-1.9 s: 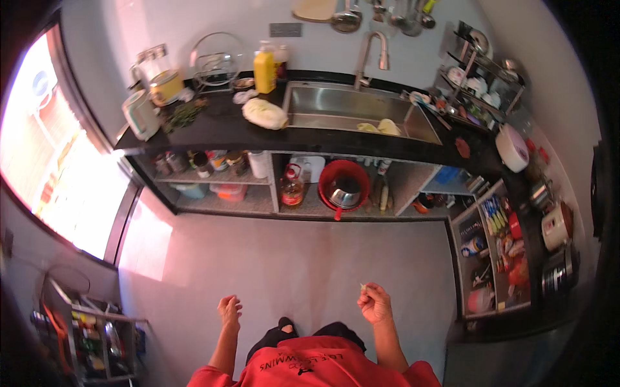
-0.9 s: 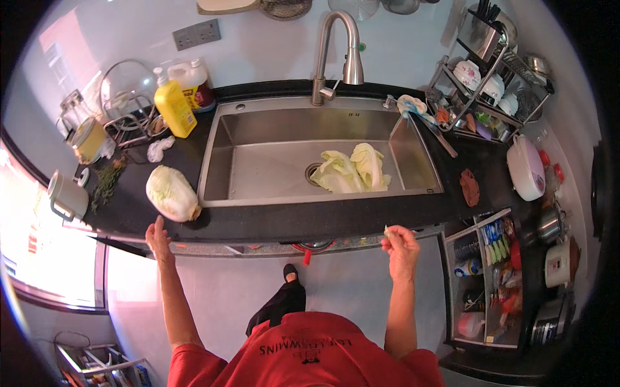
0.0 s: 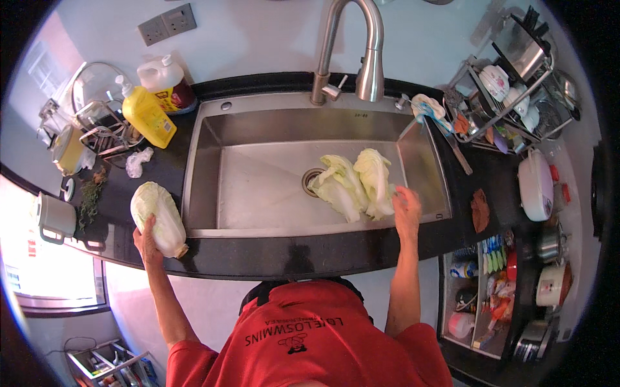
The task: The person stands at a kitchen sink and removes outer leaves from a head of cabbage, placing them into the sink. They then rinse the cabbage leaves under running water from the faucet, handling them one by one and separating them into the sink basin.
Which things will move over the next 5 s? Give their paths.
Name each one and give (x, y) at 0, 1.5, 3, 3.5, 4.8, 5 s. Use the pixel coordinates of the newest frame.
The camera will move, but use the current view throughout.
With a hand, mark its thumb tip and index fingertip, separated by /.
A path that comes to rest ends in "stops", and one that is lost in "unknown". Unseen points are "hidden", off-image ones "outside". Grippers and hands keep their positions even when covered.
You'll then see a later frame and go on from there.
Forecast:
napa cabbage head: (159, 219) (340, 176) (365, 168) (342, 159) (298, 147) (305, 158)
cabbage leaf: hidden hidden (335, 175) (300, 187) (351, 180) (351, 182)
left hand: (150, 217)/(149, 218) (340, 178)/(297, 162) (315, 174)/(319, 153) (343, 198)/(339, 181) (313, 163)/(289, 152) (317, 175)/(293, 162)
right hand: (395, 198)/(399, 188) (355, 222)/(369, 174) (383, 199)/(380, 173) (365, 193)/(370, 157) (357, 175)/(354, 156) (361, 168)/(362, 149)

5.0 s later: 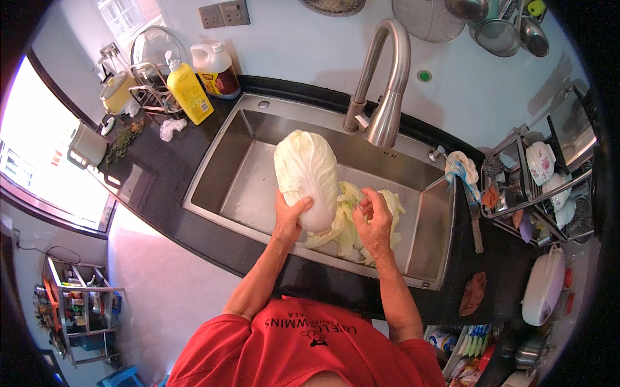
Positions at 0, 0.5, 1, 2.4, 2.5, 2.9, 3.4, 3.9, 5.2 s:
napa cabbage head: (306, 179) (328, 199) (334, 211) (319, 229) (320, 229) (323, 230) (324, 232) (295, 207) (304, 208)
cabbage leaf: hidden hidden hidden (340, 198) (344, 203) (354, 221) (357, 229) (355, 248) (357, 235)
left hand: (310, 199)/(297, 179) (332, 235)/(311, 194) (334, 249)/(309, 198) (304, 220)/(319, 215) (302, 220)/(319, 214) (304, 222)/(320, 216) (312, 228)/(323, 219) (275, 204)/(296, 196) (281, 210)/(307, 202)
right hand: (357, 208)/(364, 189) (341, 193)/(351, 159) (352, 207)/(357, 180) (344, 234)/(342, 198) (344, 235)/(342, 199) (351, 251)/(344, 231) (346, 255)/(344, 247) (357, 265)/(367, 235) (344, 213)/(355, 184)

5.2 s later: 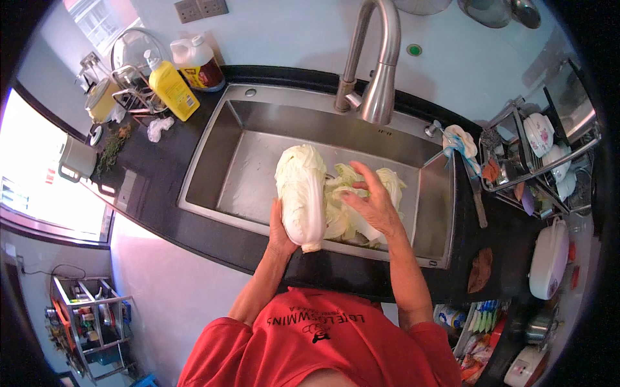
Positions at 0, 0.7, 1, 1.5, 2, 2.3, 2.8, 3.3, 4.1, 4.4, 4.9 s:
napa cabbage head: (301, 195) (318, 214) (309, 217) (330, 225) (331, 232) (337, 235) (347, 240) (354, 238) (352, 232) (350, 232) (322, 225)
cabbage leaf: hidden hidden hidden hidden hidden hidden hidden hidden (332, 192) (337, 191) (363, 205)
left hand: (278, 200)/(304, 189) (300, 224)/(304, 194) (279, 221)/(312, 204) (316, 233)/(310, 200) (326, 240)/(314, 210) (337, 245)/(326, 212) (346, 254)/(321, 214) (346, 257)/(326, 220) (346, 261)/(326, 213) (343, 260)/(325, 214) (317, 251)/(302, 204)
right hand: (344, 197)/(352, 166) (353, 186)/(352, 165) (355, 180)/(354, 170) (344, 211)/(342, 183) (347, 216)/(343, 195) (344, 212)/(344, 191) (346, 221)/(342, 209) (353, 206)/(356, 198) (341, 197)/(338, 188) (344, 198)/(347, 193) (345, 185)/(352, 190)

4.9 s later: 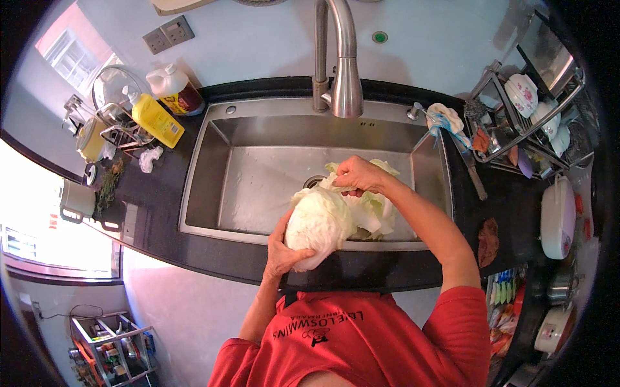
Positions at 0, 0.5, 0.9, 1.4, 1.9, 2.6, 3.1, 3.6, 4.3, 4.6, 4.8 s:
napa cabbage head: (318, 226) (299, 217) (285, 214) (301, 221) (306, 221) (313, 225) (316, 224) (318, 220) (304, 224) (293, 220) (294, 212)
cabbage leaf: hidden hidden hidden hidden hidden hidden hidden hidden (332, 197) (318, 180) (310, 176)
left hand: (317, 253)/(296, 209) (290, 228)/(291, 209) (260, 218)/(284, 206) (299, 233)/(293, 204) (310, 242)/(290, 203) (321, 255)/(297, 205) (330, 250)/(300, 206) (333, 247)/(301, 206) (305, 242)/(287, 206) (278, 230)/(283, 211) (277, 215)/(291, 201)
right hand: (335, 183)/(343, 187) (346, 183)/(352, 187) (365, 177)/(369, 187) (313, 212)/(300, 180) (330, 189)/(327, 178) (345, 198)/(334, 184) (337, 207)/(328, 197) (338, 204)/(332, 195) (336, 181)/(338, 166) (321, 191)/(321, 169) (319, 182)/(318, 160)

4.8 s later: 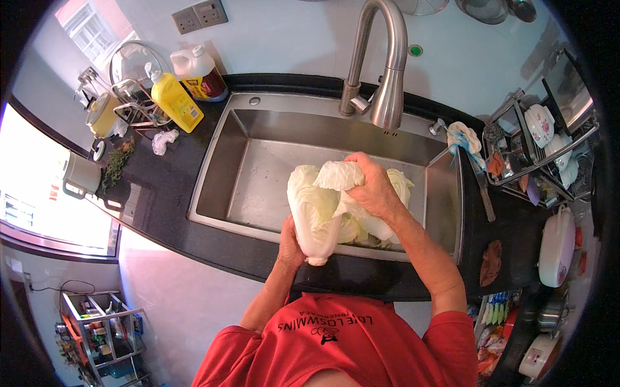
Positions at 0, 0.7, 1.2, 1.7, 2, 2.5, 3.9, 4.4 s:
napa cabbage head: (312, 213) (256, 181) (277, 187) (234, 188) (272, 199) (310, 208) (329, 227) (329, 237)
cabbage leaf: (339, 180) (362, 198) (368, 216) (401, 198) (382, 205) (401, 202) hidden hidden
left hand: (295, 214)/(309, 202) (259, 190)/(261, 178) (258, 202)/(279, 177) (219, 206)/(235, 177) (246, 213)/(277, 187) (286, 224)/(309, 205) (317, 243)/(328, 217) (315, 245)/(328, 208)
right hand: (344, 187)/(345, 164) (380, 204)/(405, 189) (395, 208)/(410, 193) (424, 195)/(441, 185) (385, 199)/(402, 166) (343, 208)/(350, 181) (368, 200)/(357, 189) (359, 194)/(354, 176)

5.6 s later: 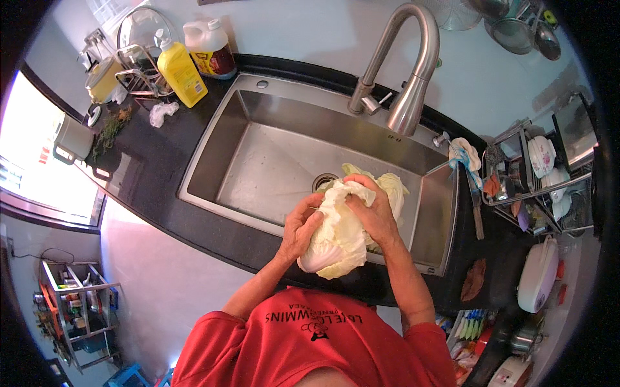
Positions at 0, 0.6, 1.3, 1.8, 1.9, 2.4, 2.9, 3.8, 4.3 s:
napa cabbage head: (332, 237) (303, 233) (288, 219) (280, 186) (282, 182) (287, 169) (310, 178) (297, 160) (270, 156)
cabbage leaf: (347, 208) (316, 188) (320, 172) (347, 155) (349, 149) (349, 155) (364, 177) (360, 211) (414, 195)
left hand: (323, 218)/(322, 197) (316, 260)/(289, 221) (277, 239)/(277, 212) (257, 195)/(279, 176) (259, 188)/(281, 170) (263, 171)/(286, 159) (285, 177)/(304, 168) (281, 159)/(301, 154) (244, 155)/(280, 144)
right hand: (345, 196)/(346, 182) (321, 196)/(335, 180) (338, 177)/(341, 169) (364, 160)/(352, 151) (358, 162)/(350, 148) (305, 177)/(335, 160) (324, 186)/(356, 171) (323, 210)/(336, 194) (393, 205)/(423, 188)

